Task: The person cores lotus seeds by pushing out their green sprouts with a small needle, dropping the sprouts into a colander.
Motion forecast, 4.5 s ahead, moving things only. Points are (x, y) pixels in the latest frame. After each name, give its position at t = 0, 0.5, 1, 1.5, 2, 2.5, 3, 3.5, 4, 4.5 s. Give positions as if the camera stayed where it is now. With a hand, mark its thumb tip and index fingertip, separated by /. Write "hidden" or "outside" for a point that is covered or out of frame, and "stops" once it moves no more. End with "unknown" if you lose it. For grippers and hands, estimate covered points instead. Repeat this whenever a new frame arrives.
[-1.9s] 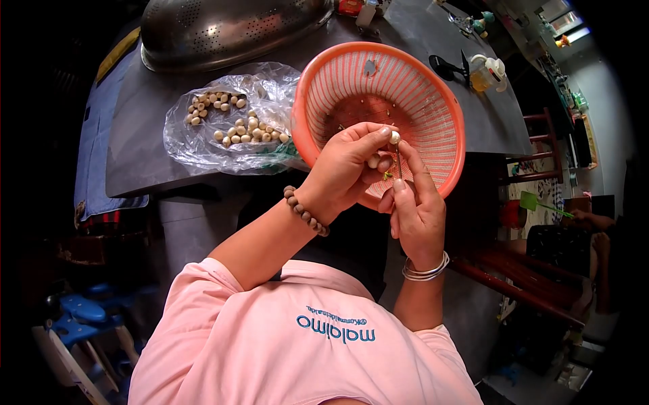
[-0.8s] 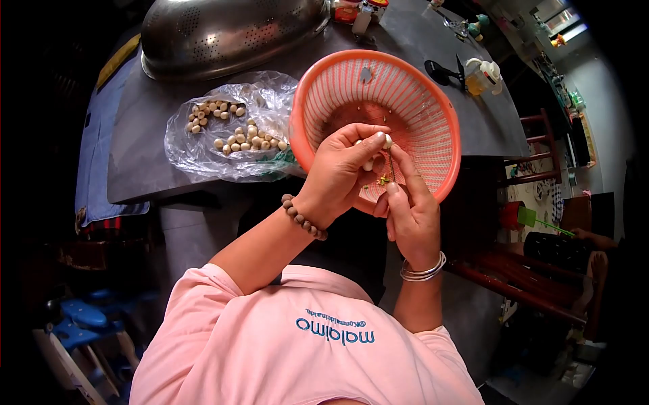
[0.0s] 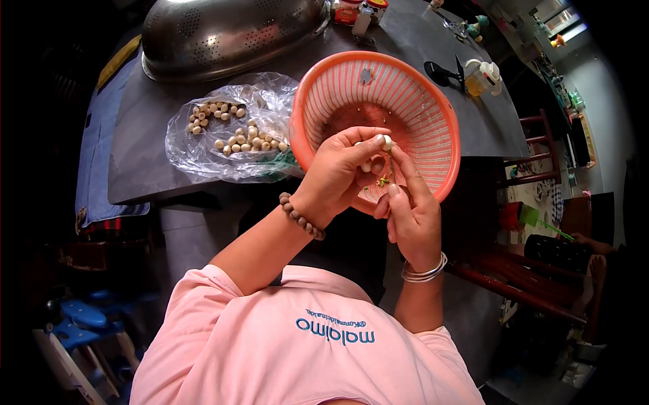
white lotus seed: (386, 143) (387, 143) (389, 144) (390, 149) (392, 150) (395, 147) (394, 137) (399, 153) (400, 156) (400, 160)
left hand: (378, 137)/(387, 133) (377, 135)/(388, 138) (382, 141)/(388, 134) (384, 150)/(392, 139) (386, 151)/(393, 140) (391, 145)/(396, 136) (386, 137)/(394, 124) (388, 151)/(393, 133) (392, 152)/(400, 148) (390, 155)/(397, 153)
right hand: (395, 191)/(394, 153) (398, 190)/(395, 151) (396, 190)/(394, 155) (394, 197)/(393, 162) (393, 197)/(391, 163) (394, 192)/(394, 160) (392, 181)/(395, 149) (388, 192)/(402, 160) (391, 191)/(402, 160) (395, 189)/(402, 168)

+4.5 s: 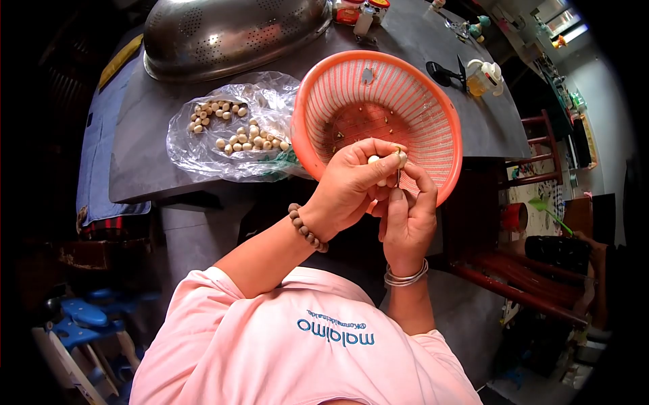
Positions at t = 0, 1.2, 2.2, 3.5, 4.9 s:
white lotus seed: (402, 159) (390, 153) stops
green lotus sprout: (400, 150) (384, 142) hidden (390, 143) (388, 141)
left hand: (392, 153)/(399, 152) (382, 144)/(385, 150) (380, 137)/(386, 152) (385, 148)/(394, 144) (385, 149)/(388, 146)
right hand: (397, 188)/(404, 167) (397, 194)/(397, 157) (395, 197)/(393, 159) (394, 199)/(398, 165) (390, 193)/(397, 163)

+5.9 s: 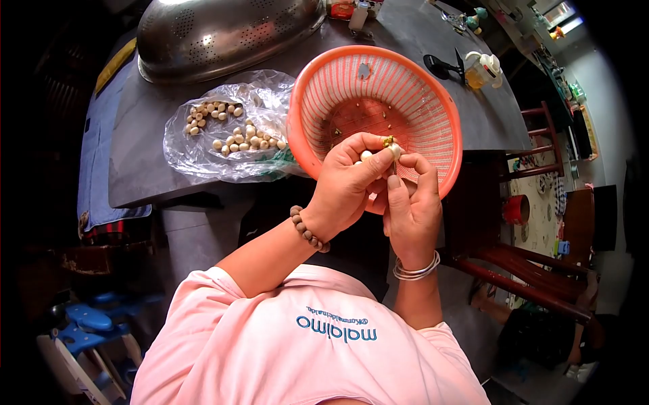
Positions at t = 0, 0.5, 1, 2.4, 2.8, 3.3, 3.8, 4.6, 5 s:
thin metal needle: (394, 170) (392, 172) (392, 169) (396, 168) (428, 174) (441, 182) (423, 190) (421, 192) (412, 189)
white lotus seed: (394, 151) (388, 143) (390, 145) (395, 151) (427, 155) (442, 163) (425, 162) (423, 181) (415, 165)
handful of lotus seeds: (366, 157) (362, 149) (363, 152) (369, 148) (375, 154) (382, 161) (391, 169) stops
left hand: (386, 153)/(388, 148) (381, 140)/(384, 136) (383, 143)/(385, 141) (388, 144)/(392, 139) (381, 129)/(390, 125) (406, 143)/(400, 137) (425, 168)/(429, 159) (425, 189)/(427, 183) (412, 170)/(420, 164)
right hand: (393, 178)/(399, 159) (390, 188)/(393, 156) (389, 181)/(395, 152) (395, 176)/(403, 157) (425, 183)/(431, 167) (435, 190)/(443, 173) (420, 201)/(432, 172) (414, 197)/(427, 179) (408, 203)/(413, 173)

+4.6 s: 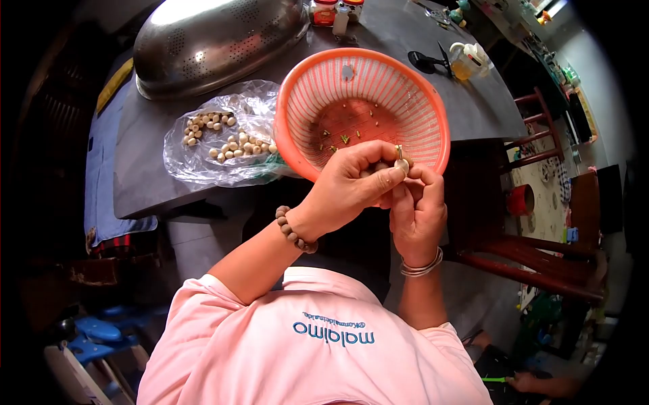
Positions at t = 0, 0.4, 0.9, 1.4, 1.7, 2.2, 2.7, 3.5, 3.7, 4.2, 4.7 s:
thin metal needle: (402, 177) (394, 176) (389, 175) (380, 168) (391, 171) (394, 169) (396, 169) (375, 170) (373, 169) (370, 169) (375, 166)
white lotus seed: (402, 166) (390, 150) (387, 150) (374, 143) (349, 118) (224, 141) hidden hidden hidden hidden hidden
white lotus seed: hidden hidden hidden hidden hidden hidden hidden (341, 131) (357, 137) (362, 144) (366, 145)
handful of lotus seeds: (367, 154) (367, 154) (356, 154) (346, 154) (326, 127) hidden hidden (325, 163) (341, 168) (348, 171) (349, 173)
left hand: (402, 172)/(406, 167) (387, 154)/(396, 149) (382, 155)/(394, 149) (372, 145)/(379, 142) (356, 129)/(353, 118) (226, 148)/(222, 140) (225, 145)/(223, 130) (326, 125)/(349, 123) (344, 132)/(361, 132) (346, 136)/(364, 145) (353, 140)/(367, 133)
right hand: (395, 182)/(407, 164) (392, 190)/(394, 161) (386, 188)/(391, 164) (380, 179)/(386, 156) (389, 188)/(391, 165) (392, 187)/(391, 163) (393, 186)/(394, 161) (374, 190)/(377, 155) (376, 189)/(379, 151) (374, 186)/(373, 149) (379, 181)/(377, 144)

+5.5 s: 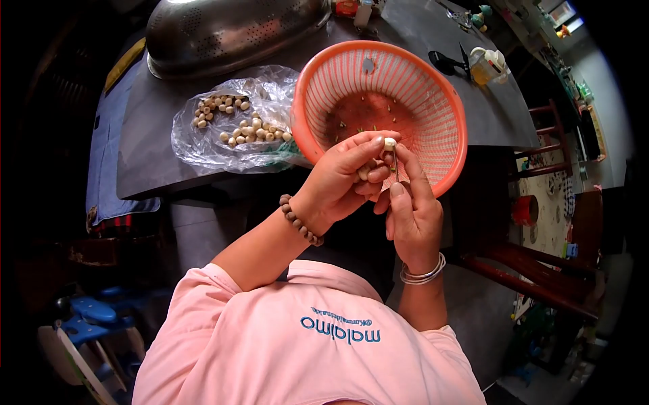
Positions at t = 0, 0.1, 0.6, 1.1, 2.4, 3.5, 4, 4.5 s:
handful of lotus seeds: (365, 171) (365, 170) (362, 164) (353, 148) (363, 149) (358, 155) stops
left hand: (376, 138)/(395, 137) (377, 138)/(395, 138) (373, 133)/(389, 134) (383, 141)/(392, 143) (395, 143)/(401, 147) (387, 146)/(397, 152) (389, 152)/(399, 155) (392, 149)/(399, 151)

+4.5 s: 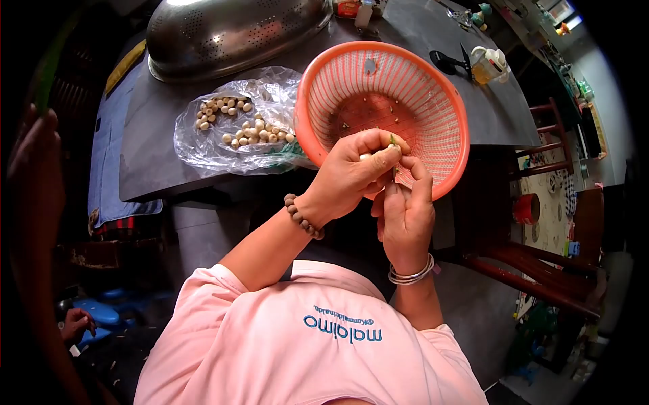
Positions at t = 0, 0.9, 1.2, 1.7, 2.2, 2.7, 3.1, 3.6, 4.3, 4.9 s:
thin metal needle: (394, 175) (403, 167) (405, 165) (430, 155) (429, 159) (414, 163) (412, 163) (408, 160) (408, 164) (408, 169)
white lotus seed: (394, 151) (402, 144) (403, 141) (430, 132) (429, 137) (413, 139) (412, 141) (407, 136) (406, 138) (409, 144)
handful of lotus seeds: (365, 158) (360, 150) (356, 140) (363, 140) (370, 141) (376, 141) (379, 145) (376, 144) (374, 148) (376, 157)
green lotus sprout: (392, 140) (396, 133) (387, 120) hidden hidden hidden hidden hidden hidden hidden
left hand: (396, 151)/(403, 152) (392, 139)/(409, 133) (385, 122)/(401, 129) (353, 115)/(351, 107) (370, 114)/(379, 104) (411, 144)/(415, 130) (415, 143)/(416, 137) (410, 138)/(413, 132) (407, 139)/(410, 131) (406, 147)/(411, 137)
right hand: (392, 181)/(399, 156) (401, 178)/(406, 147) (403, 177)/(406, 145) (428, 167)/(431, 137) (428, 173)/(431, 141) (408, 174)/(422, 144) (406, 174)/(421, 142) (412, 172)/(418, 134) (411, 179)/(413, 140) (408, 176)/(414, 147)

